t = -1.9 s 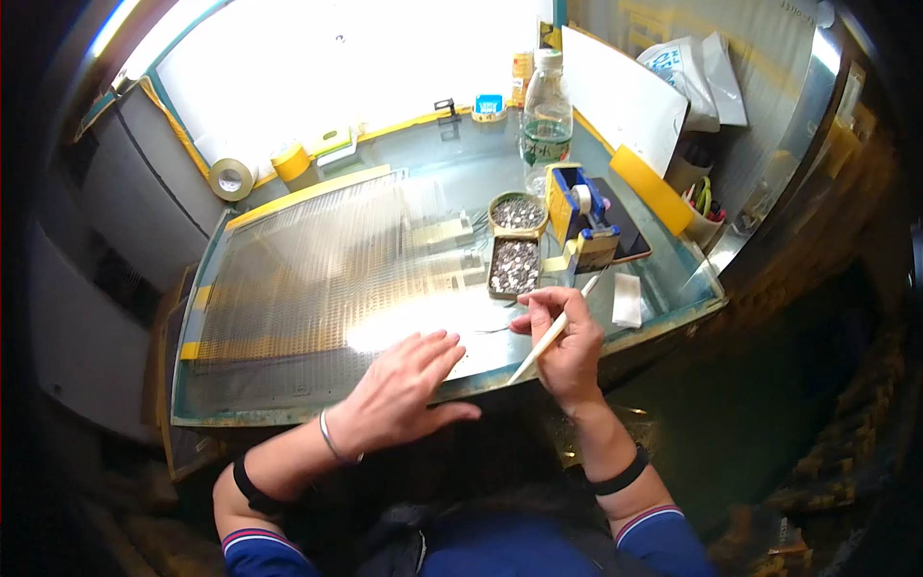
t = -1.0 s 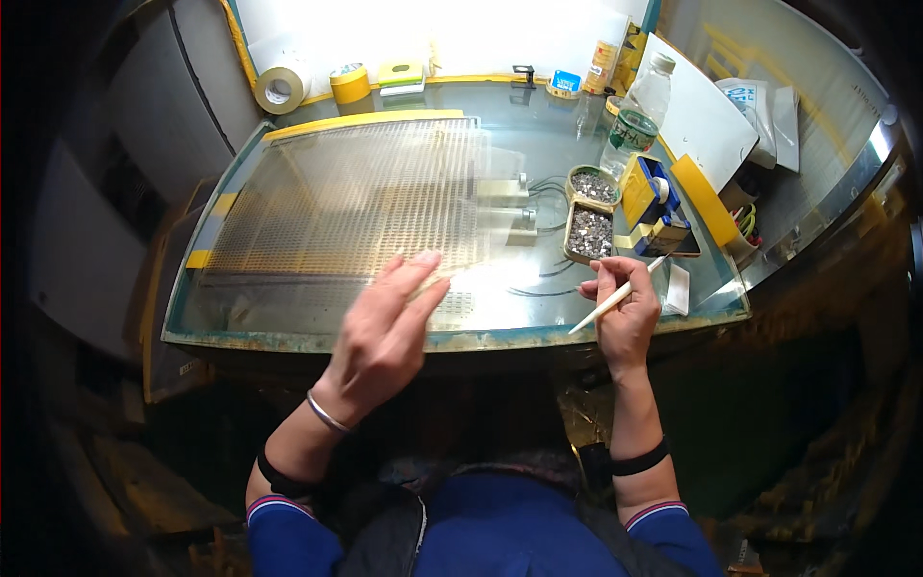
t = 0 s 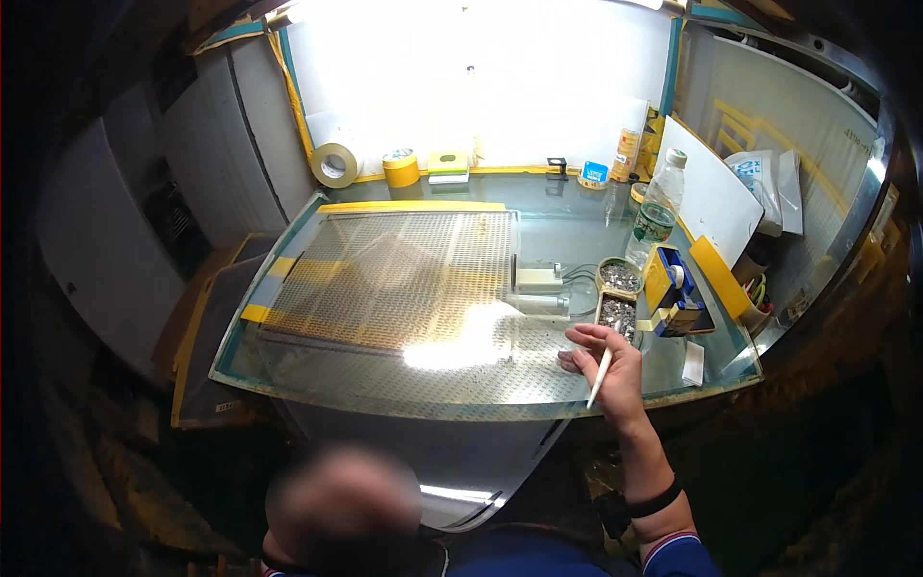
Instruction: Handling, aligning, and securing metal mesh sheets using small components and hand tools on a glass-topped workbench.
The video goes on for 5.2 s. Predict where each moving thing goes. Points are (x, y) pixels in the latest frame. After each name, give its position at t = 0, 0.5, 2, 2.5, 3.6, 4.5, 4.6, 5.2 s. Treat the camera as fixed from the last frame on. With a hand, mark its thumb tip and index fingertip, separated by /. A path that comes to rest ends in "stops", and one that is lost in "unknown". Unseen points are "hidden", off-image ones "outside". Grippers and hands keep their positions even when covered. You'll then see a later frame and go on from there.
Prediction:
white craft knife: (600, 375) (603, 390) (583, 449) (581, 449) (572, 445) (589, 401) (581, 402) (584, 406)
clear patterned mesh sheet: (418, 353) (456, 306) (450, 297) stops
left hand: (401, 520)/(413, 517) (309, 384)/(322, 377) (507, 434)/(517, 409) (513, 437)/(522, 409) (527, 428)/(523, 405) (523, 392)/(520, 384) (524, 392)/(522, 384) (537, 366)/(540, 370)
right hand: (574, 350)/(575, 325) (574, 372)/(588, 341) (553, 437)/(553, 426) (554, 432)/(553, 423) (547, 419)/(549, 413) (561, 373)/(564, 358) (552, 378)/(556, 360) (538, 397)/(552, 369)

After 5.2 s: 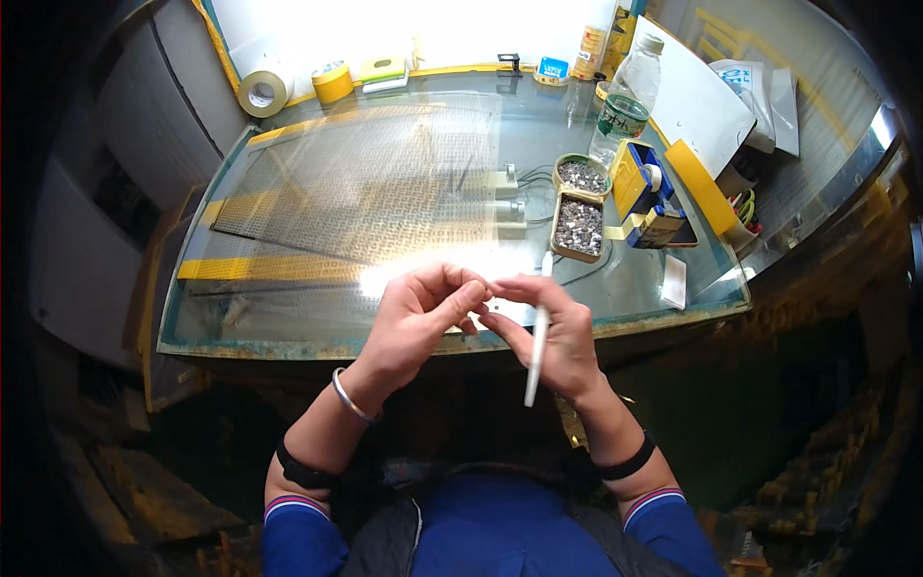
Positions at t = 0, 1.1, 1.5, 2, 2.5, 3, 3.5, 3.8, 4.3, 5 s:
white craft knife: (539, 332) (572, 351) (572, 361) (567, 367) (562, 369) (560, 373) (561, 374) (564, 370) (681, 352) (717, 372)
left hand: (475, 285)/(481, 290) (486, 328)/(484, 312) (489, 336)/(495, 319) (488, 343)/(498, 325) (487, 347)/(497, 331) (485, 352)/(493, 338) (491, 352)/(496, 342) (486, 348)/(496, 343) (478, 311)/(487, 320) (558, 207)/(562, 200)
right hand: (483, 322)/(498, 287) (506, 328)/(529, 301) (506, 334)/(534, 314) (501, 342)/(531, 325) (500, 348)/(524, 333) (499, 352)/(522, 347) (497, 355)/(535, 359) (500, 353)/(542, 354) (647, 308)/(671, 319) (697, 327)/(714, 342)

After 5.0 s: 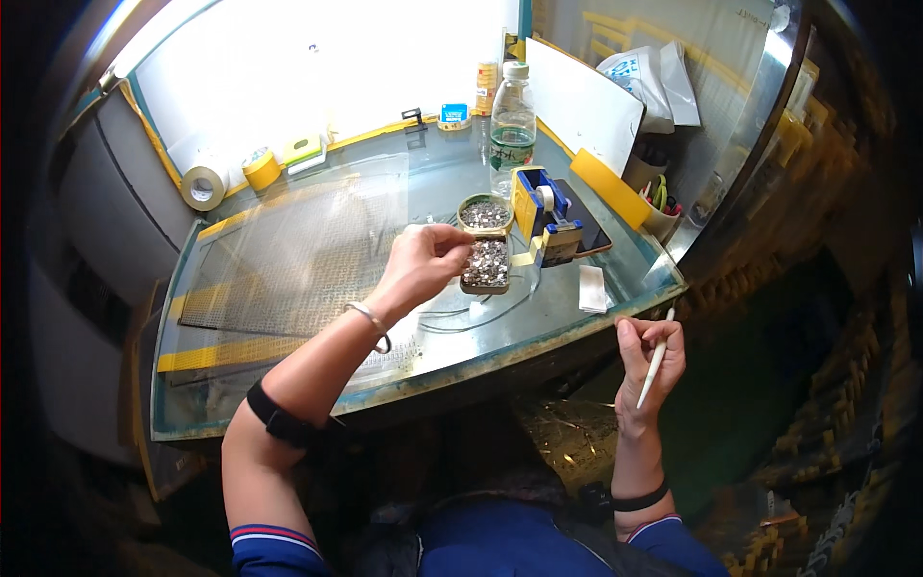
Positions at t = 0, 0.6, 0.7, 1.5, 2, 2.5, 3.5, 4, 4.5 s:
white craft knife: (656, 361) (666, 344) (677, 352) (492, 402) (481, 413) (475, 425) (464, 378) (478, 372) (467, 379)
left hand: (465, 250)/(470, 243) (347, 381)/(339, 353) (377, 388)/(369, 355) (424, 409)/(414, 376) (428, 411)/(419, 382) (427, 409)/(420, 381) (416, 361)/(411, 357) (426, 397)/(422, 375) (434, 400)/(423, 375)
right hand: (623, 324)/(645, 333) (657, 319)/(668, 318) (667, 319)/(674, 316) (461, 390)/(450, 383) (457, 396)/(446, 391) (450, 399)/(440, 390) (425, 369)/(428, 341) (434, 366)/(433, 348) (437, 364)/(443, 363)

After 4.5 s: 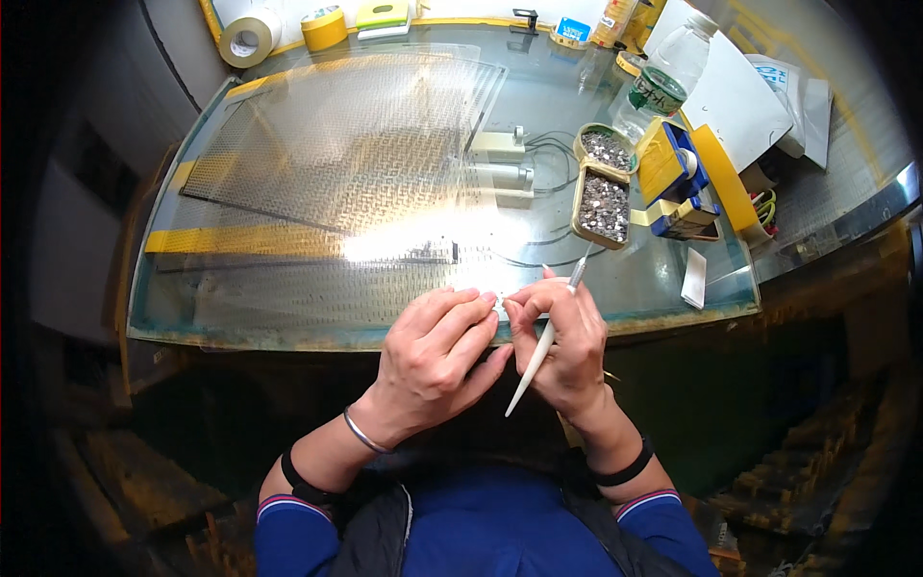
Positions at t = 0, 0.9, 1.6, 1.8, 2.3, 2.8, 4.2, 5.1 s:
white craft knife: (547, 338) (568, 339) (718, 366) (713, 359) (693, 355) (567, 278) (627, 285) (516, 354)
left hand: (494, 350)/(495, 319) (474, 304)/(475, 297) (447, 293)/(454, 286) (441, 291)/(451, 286) (448, 285)/(450, 279) (455, 302)/(457, 287) (583, 183)/(591, 167) (247, 314)/(230, 284)
right hand: (511, 307)/(525, 311) (541, 296)/(562, 299) (728, 336)/(731, 344) (721, 330)/(726, 338) (697, 312)/(708, 317) (538, 250)/(548, 238) (596, 243)/(604, 237) (482, 348)/(487, 316)

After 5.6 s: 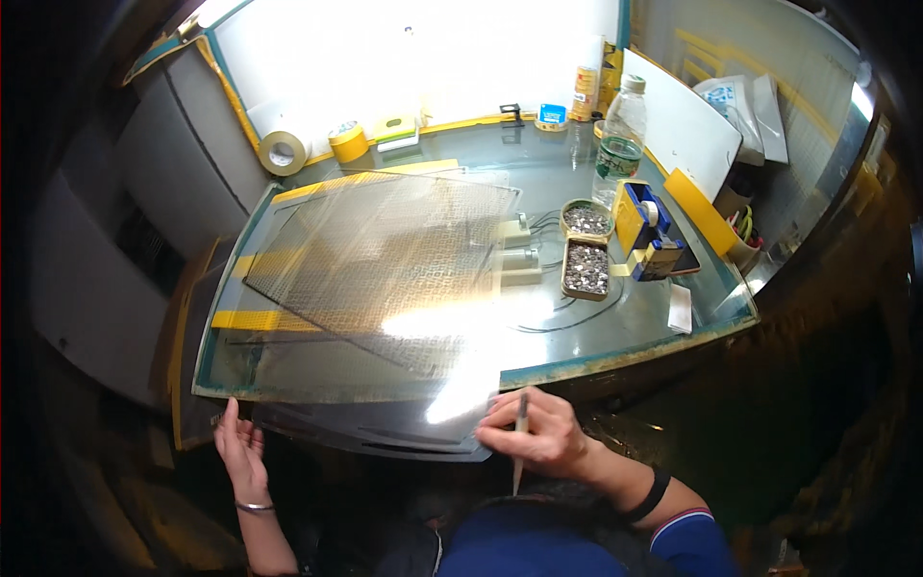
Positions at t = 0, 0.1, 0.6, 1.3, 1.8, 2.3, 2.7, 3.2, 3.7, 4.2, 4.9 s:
white craft knife: (521, 440) (491, 460) (523, 392) (579, 344) (607, 352) (611, 348) (615, 350) (590, 351) (581, 363) (577, 367) (561, 365)
clear patterned mesh sheet: (382, 310) (383, 315) (357, 301) (381, 312) (395, 307) (395, 313) (393, 306) (399, 297) (409, 298) (404, 298) (396, 295)
black-edged mesh sheet: (375, 267) (378, 269) (378, 274) (389, 275) stops
left hand: (229, 402)/(234, 409) (251, 408)/(266, 417) (239, 400)/(238, 382) (227, 415)/(228, 396) (221, 421)/(221, 404) (231, 422)/(232, 409) (235, 419)/(236, 409) (213, 319)/(202, 295) (511, 410)/(508, 367) (498, 402)/(494, 359) (490, 400)/(472, 344)
right hand: (492, 438)/(481, 433) (474, 458)/(459, 453) (484, 396)/(484, 361) (542, 321)/(552, 303) (581, 314)/(572, 304) (591, 301)/(579, 281) (593, 305)/(584, 282) (551, 326)/(550, 302) (546, 332)/(528, 316) (538, 345)/(529, 320) (521, 346)/(529, 318)

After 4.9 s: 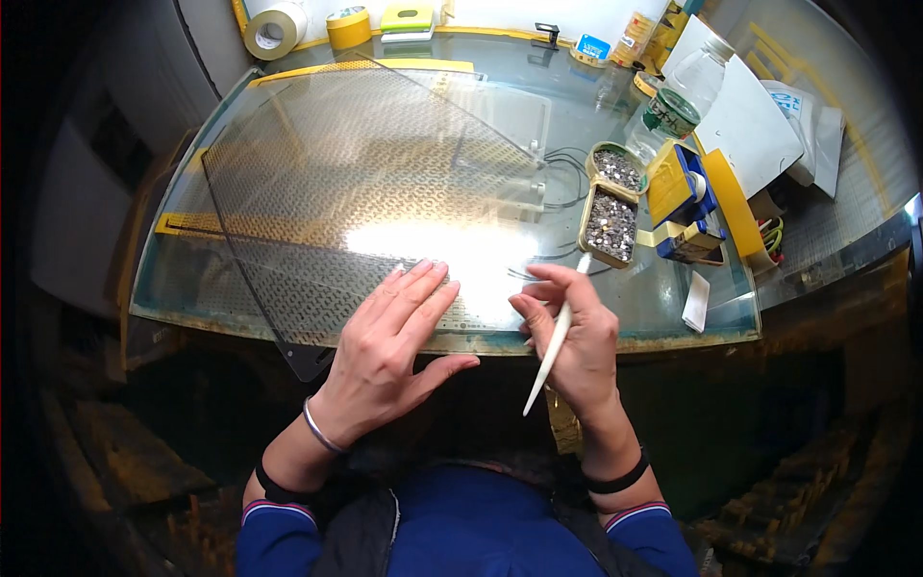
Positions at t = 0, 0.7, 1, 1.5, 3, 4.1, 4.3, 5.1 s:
white craft knife: (558, 335) (527, 362) (526, 357) (505, 347) (550, 415) (541, 419) stops
clear patterned mesh sheet: (368, 209) (350, 203) stops
left hand: (463, 359)/(455, 288) (448, 332)/(451, 307) (455, 328)/(462, 304) (441, 324)/(445, 314) (432, 409)/(451, 422) (464, 378)/(474, 358) stops
right hand: (514, 300)/(530, 268) (480, 354)/(493, 316) (492, 329)/(494, 307) (485, 321)/(488, 312) (465, 406)/(467, 389) (483, 375)/(515, 377) (481, 376)/(514, 381) (478, 377)/(510, 386)

